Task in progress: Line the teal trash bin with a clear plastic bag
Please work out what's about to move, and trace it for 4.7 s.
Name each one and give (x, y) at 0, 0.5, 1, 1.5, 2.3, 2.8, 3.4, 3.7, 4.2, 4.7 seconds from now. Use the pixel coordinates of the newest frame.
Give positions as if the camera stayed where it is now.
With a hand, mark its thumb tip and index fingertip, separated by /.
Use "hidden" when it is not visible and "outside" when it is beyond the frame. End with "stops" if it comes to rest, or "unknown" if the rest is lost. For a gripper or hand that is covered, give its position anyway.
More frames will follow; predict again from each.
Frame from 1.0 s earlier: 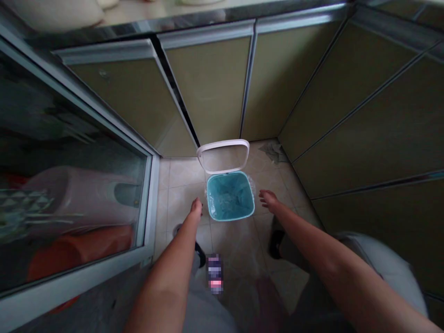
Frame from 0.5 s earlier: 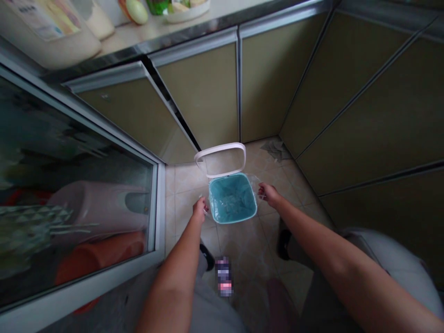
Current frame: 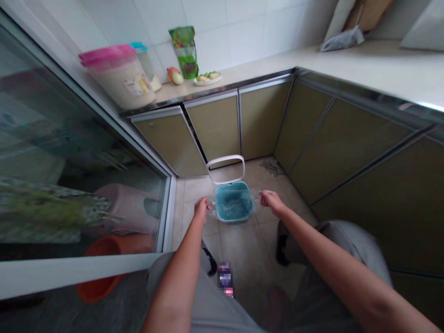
clear plastic bag: (234, 202) (235, 212) (238, 231) (250, 248) (245, 244) (239, 237) stops
white hinged bin rim: (226, 169) (226, 169) (226, 169) (226, 169) (226, 169) (226, 169) (226, 169) (226, 169) (228, 175) (230, 200)
left hand: (208, 196)/(206, 201) (200, 216)/(203, 207) (173, 247)/(182, 217) (179, 251)/(184, 223) (214, 231)/(215, 226) (209, 223)/(208, 223) (212, 209)/(209, 202) (213, 202)/(210, 196) (209, 200)/(207, 195) (213, 202)/(211, 196)
right hand: (259, 193)/(263, 197) (268, 201)/(271, 206) (302, 216)/(306, 225) (317, 235)/(328, 247) (273, 221)/(284, 223) (265, 209)/(270, 212) (267, 199)/(269, 197) (256, 176)/(257, 172) (246, 171)/(244, 169) (253, 213)/(249, 211)

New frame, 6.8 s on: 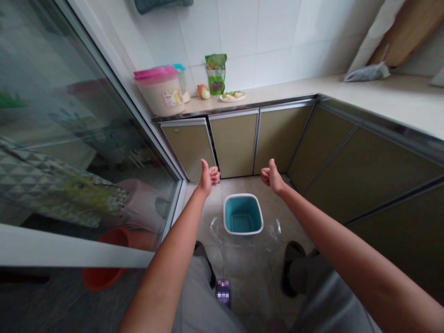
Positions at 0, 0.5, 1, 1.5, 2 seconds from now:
white hinged bin rim: (243, 214) (243, 214) (242, 213) (237, 201) (236, 181)
left hand: (201, 159)/(212, 173) (219, 219)/(213, 218) (214, 222)/(213, 217) stops
right hand: (272, 157)/(268, 175) (250, 224)/(252, 226) (255, 235)/(251, 231) (253, 205)/(251, 205) (247, 174)/(246, 169)

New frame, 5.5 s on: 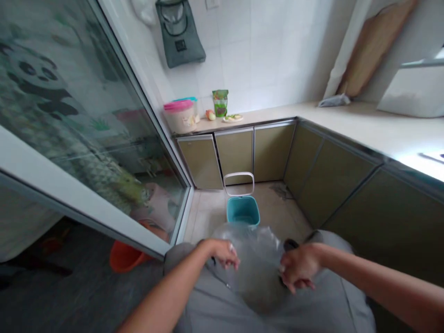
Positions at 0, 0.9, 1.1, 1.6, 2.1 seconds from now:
clear plastic bag: (251, 261) (242, 190) (242, 183) (241, 181) (242, 196)
left hand: (231, 231)/(226, 235) (210, 182)/(205, 154) (210, 183)/(206, 156) (212, 198)/(212, 175) (216, 212)/(217, 189)

